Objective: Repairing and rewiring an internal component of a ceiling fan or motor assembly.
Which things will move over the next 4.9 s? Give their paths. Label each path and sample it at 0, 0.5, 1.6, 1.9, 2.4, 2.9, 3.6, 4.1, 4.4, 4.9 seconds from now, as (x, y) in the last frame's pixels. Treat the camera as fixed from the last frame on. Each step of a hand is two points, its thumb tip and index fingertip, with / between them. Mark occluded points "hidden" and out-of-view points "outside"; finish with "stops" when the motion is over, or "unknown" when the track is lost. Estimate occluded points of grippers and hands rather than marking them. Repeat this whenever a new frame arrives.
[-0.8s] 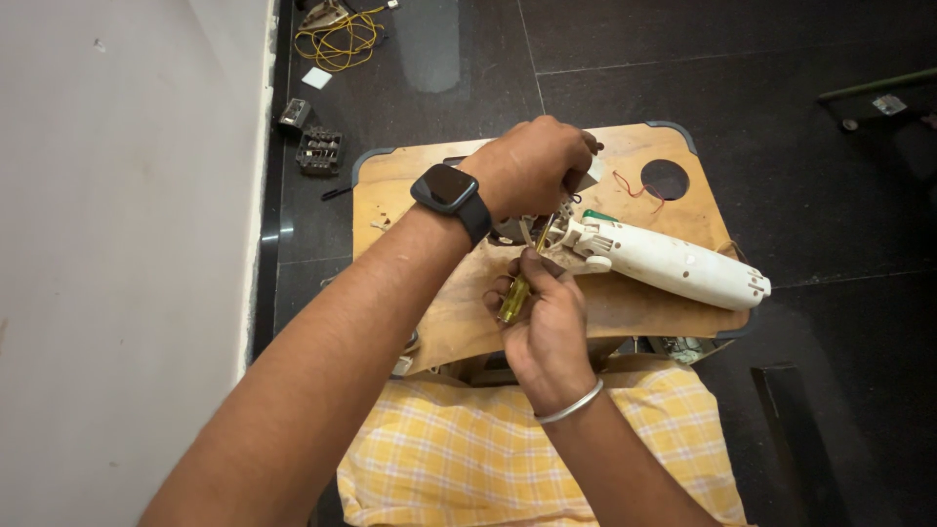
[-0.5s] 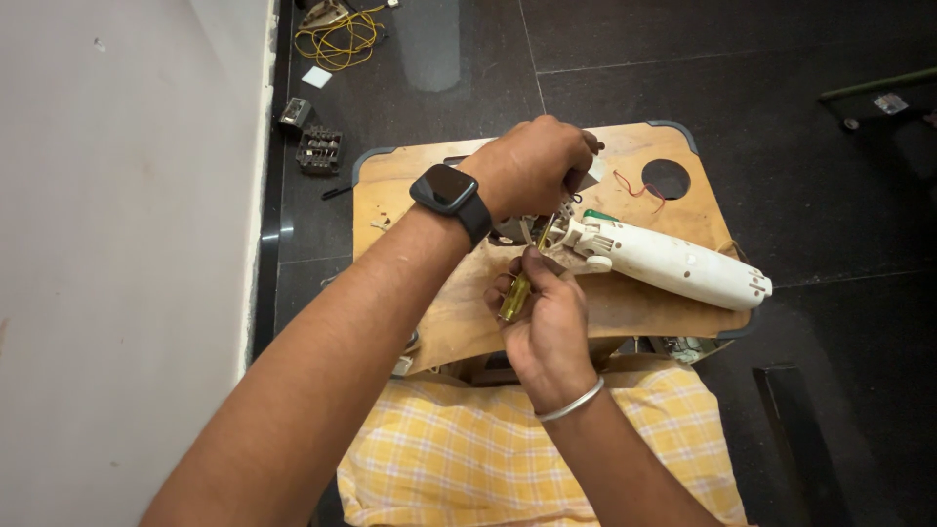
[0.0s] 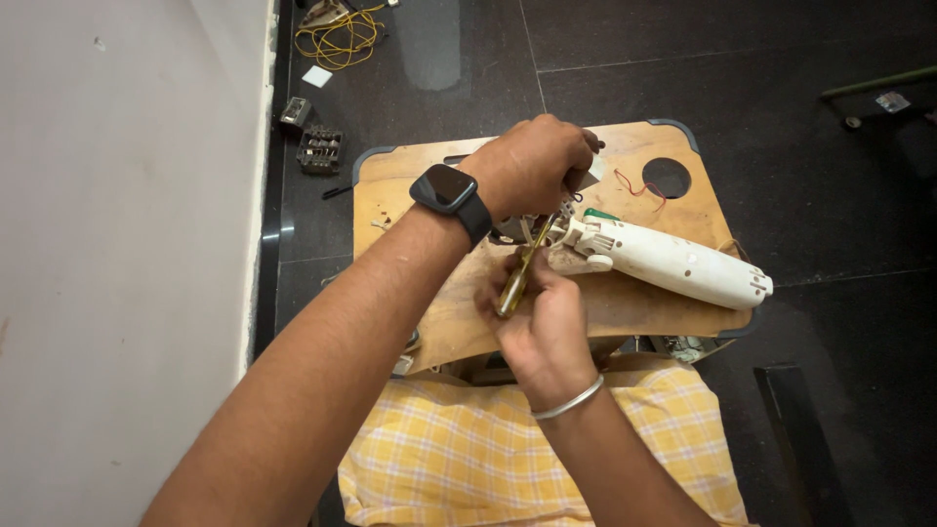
right hand: (539, 248)/(525, 256) (539, 243)/(536, 252) (562, 244)/(542, 249) (556, 245)/(537, 250) (541, 243)/(541, 251) (538, 249)/(526, 246) (556, 220)/(540, 221) (553, 224)/(536, 223) (551, 228)/(541, 230) (539, 217)/(541, 228)

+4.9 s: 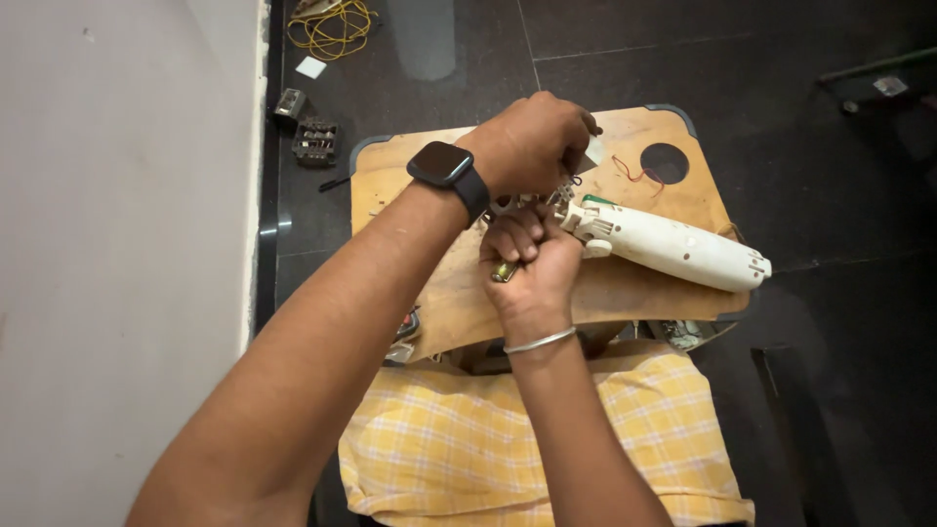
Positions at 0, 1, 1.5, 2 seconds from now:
yellow-handled screwdriver: (515, 259) (630, 191) (631, 181) (636, 170)
left hand: (556, 165)/(564, 170) (570, 152)/(568, 115) (538, 168)/(534, 133) (539, 169)/(537, 141)
right hand: (540, 204)/(542, 215) (591, 181)/(600, 162) (597, 187)/(598, 178) (599, 178)/(613, 174)

